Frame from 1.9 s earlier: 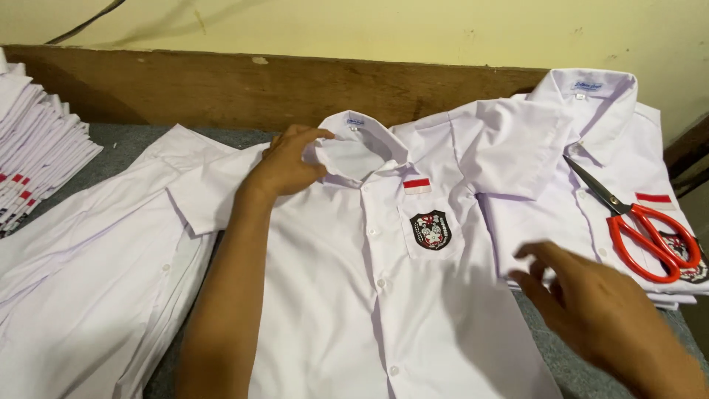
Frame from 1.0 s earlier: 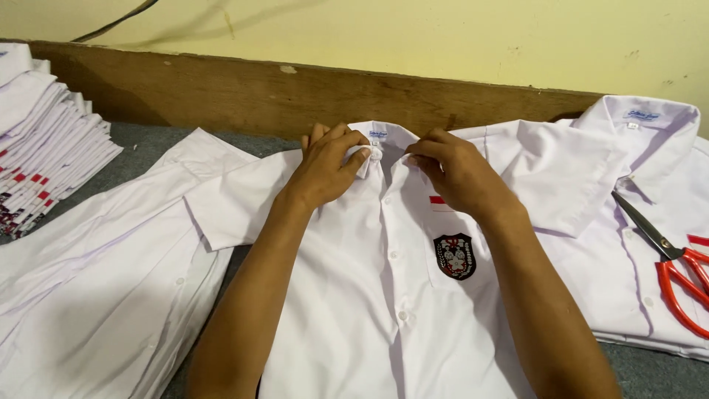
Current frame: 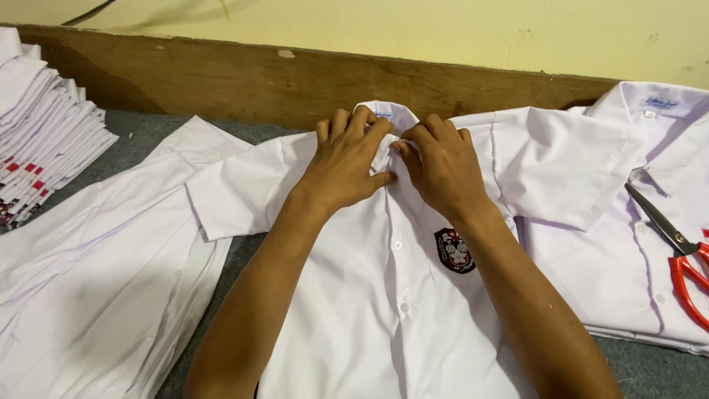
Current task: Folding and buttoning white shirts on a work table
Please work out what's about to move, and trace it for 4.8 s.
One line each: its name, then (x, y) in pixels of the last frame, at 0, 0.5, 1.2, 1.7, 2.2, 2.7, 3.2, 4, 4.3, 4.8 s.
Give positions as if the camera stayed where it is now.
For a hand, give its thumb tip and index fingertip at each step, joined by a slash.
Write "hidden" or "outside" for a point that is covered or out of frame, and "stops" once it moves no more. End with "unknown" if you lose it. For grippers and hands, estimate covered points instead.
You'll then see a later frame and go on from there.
left hand: (389, 179)/(389, 139) (386, 169)/(388, 158) (394, 201)/(364, 183) (398, 237)/(388, 197) (344, 192)/(351, 172) (374, 143)/(374, 145) (396, 182)/(381, 169) (402, 178)/(404, 178) (399, 180)/(407, 178) (397, 189)/(390, 165)
right hand: (399, 145)/(405, 143) (396, 162)/(397, 158) (411, 155)/(408, 145) (391, 168)/(394, 158) (418, 188)/(400, 175) (408, 161)/(404, 156) (407, 151)/(409, 145) (408, 152)/(406, 145) (407, 152)/(405, 146) (401, 162)/(400, 156)

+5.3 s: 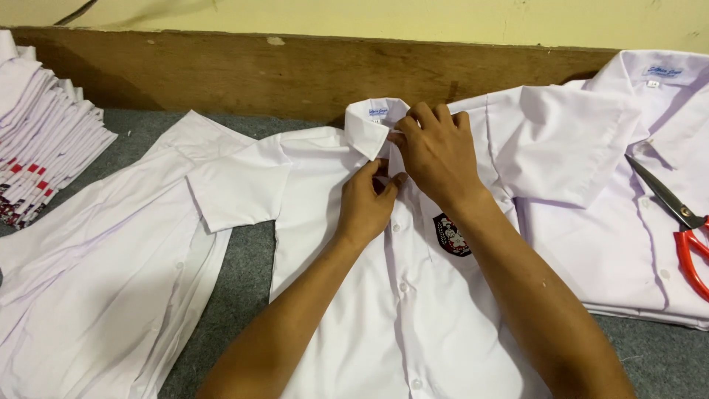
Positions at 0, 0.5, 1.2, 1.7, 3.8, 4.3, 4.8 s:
white short-sleeved shirt with badge: (403, 283) (405, 285) (407, 284) (409, 274) hidden (459, 241) (426, 292)
left hand: (401, 178)/(395, 169) (414, 215)/(385, 189) (372, 188)/(371, 178) (308, 147)/(297, 126) unknown
right hand: (397, 136)/(403, 131) (395, 127)/(410, 127) (401, 134)/(406, 114) (574, 123)/(589, 93) unknown

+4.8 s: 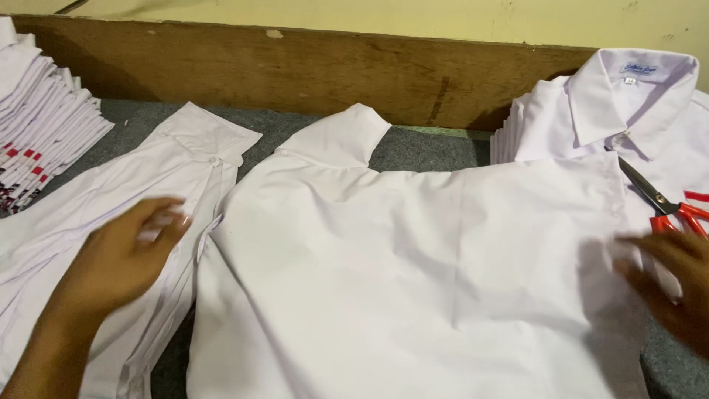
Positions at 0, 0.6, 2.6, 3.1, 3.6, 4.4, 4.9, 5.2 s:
white short-sleeved shirt with badge: (421, 283) (435, 275) (419, 278) (418, 262) (425, 257) (430, 266) (437, 266) (434, 249)
left hand: (186, 240)/(183, 221) (298, 128)/(279, 128) unknown
right hand: (640, 243)/(644, 218) (608, 159)/(619, 154) unknown

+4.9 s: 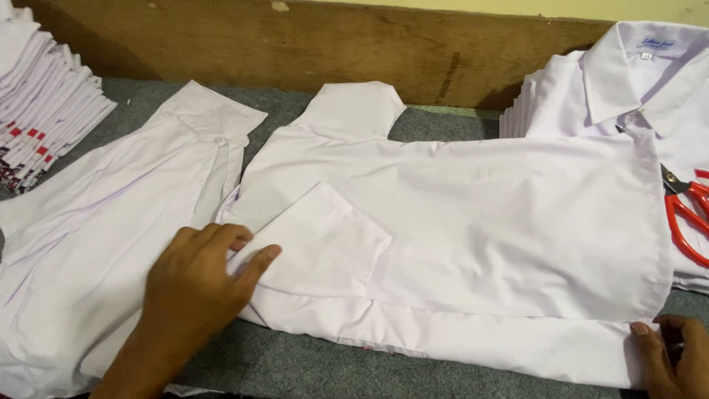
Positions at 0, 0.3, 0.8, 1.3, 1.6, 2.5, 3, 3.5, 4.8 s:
white short-sleeved shirt with badge: (438, 249) (435, 233) (432, 236) (428, 244) (423, 240) (434, 249) (436, 255) (439, 246) (433, 242)
left hand: (269, 258)/(243, 247) (273, 221)/(266, 222) (354, 332)/(354, 280) (295, 352)/(276, 286) (219, 310)/(205, 305) (204, 301)/(207, 313) (205, 326)/(193, 343) (209, 303)/(193, 315) (231, 297)/(201, 290)
right hand: (635, 328)/(650, 328) (639, 319)/(659, 325) (591, 332)/(606, 314) (516, 389)/(520, 322) (573, 360)/(575, 307) (622, 331)/(623, 324) (622, 327)/(620, 318) (634, 326)/(626, 321) (480, 376)/(490, 312)

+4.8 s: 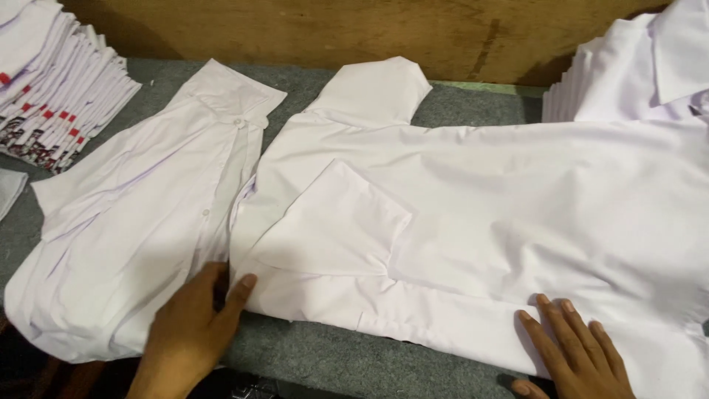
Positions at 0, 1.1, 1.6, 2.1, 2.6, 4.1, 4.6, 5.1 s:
white short-sleeved shirt with badge: (465, 233) (465, 236) (462, 231) (454, 237) (448, 241) (459, 251) (467, 246) (460, 242)
left hand: (254, 279)/(227, 269) (370, 273)/(377, 230) (371, 278)/(354, 217) (365, 278)/(349, 219) (366, 279)/(351, 219) (376, 217)/(354, 149) (323, 94)/(304, 103) (294, 81)/(298, 91)
right hand: (508, 379)/(524, 313) (391, 303)/(408, 297) (399, 295)/(428, 299) (583, 320)/(583, 316) (670, 323)/(678, 330) (630, 330)/(614, 289) (661, 143)/(667, 114) (702, 160)/(705, 156)

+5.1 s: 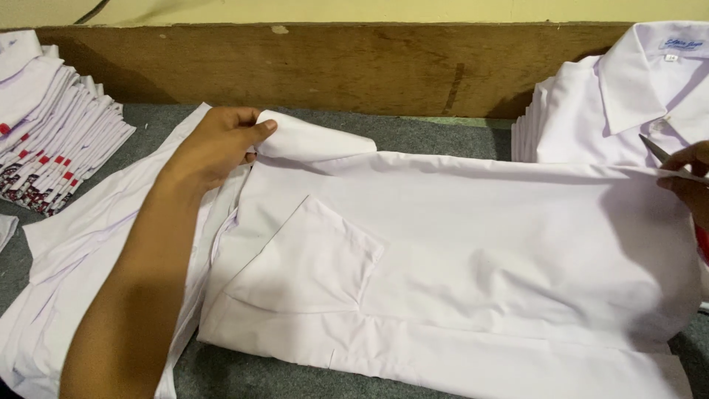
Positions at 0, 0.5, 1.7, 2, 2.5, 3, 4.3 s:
white short-sleeved shirt with badge: (443, 266) (441, 295) (444, 293) (447, 293) (440, 288) (440, 292) (431, 288)
left hand: (275, 123)/(279, 132) (267, 199)/(262, 219) (225, 276)/(278, 298) (243, 183)/(238, 159) (267, 165)/(256, 173) (336, 296)/(357, 240) (259, 154)/(253, 176)
right hand: (661, 178)/(664, 174) (652, 271)/(654, 247) (631, 270)/(637, 243) (670, 211)/(689, 178) (657, 206)/(681, 211) (560, 279)/(576, 214) (665, 203)/(672, 200)

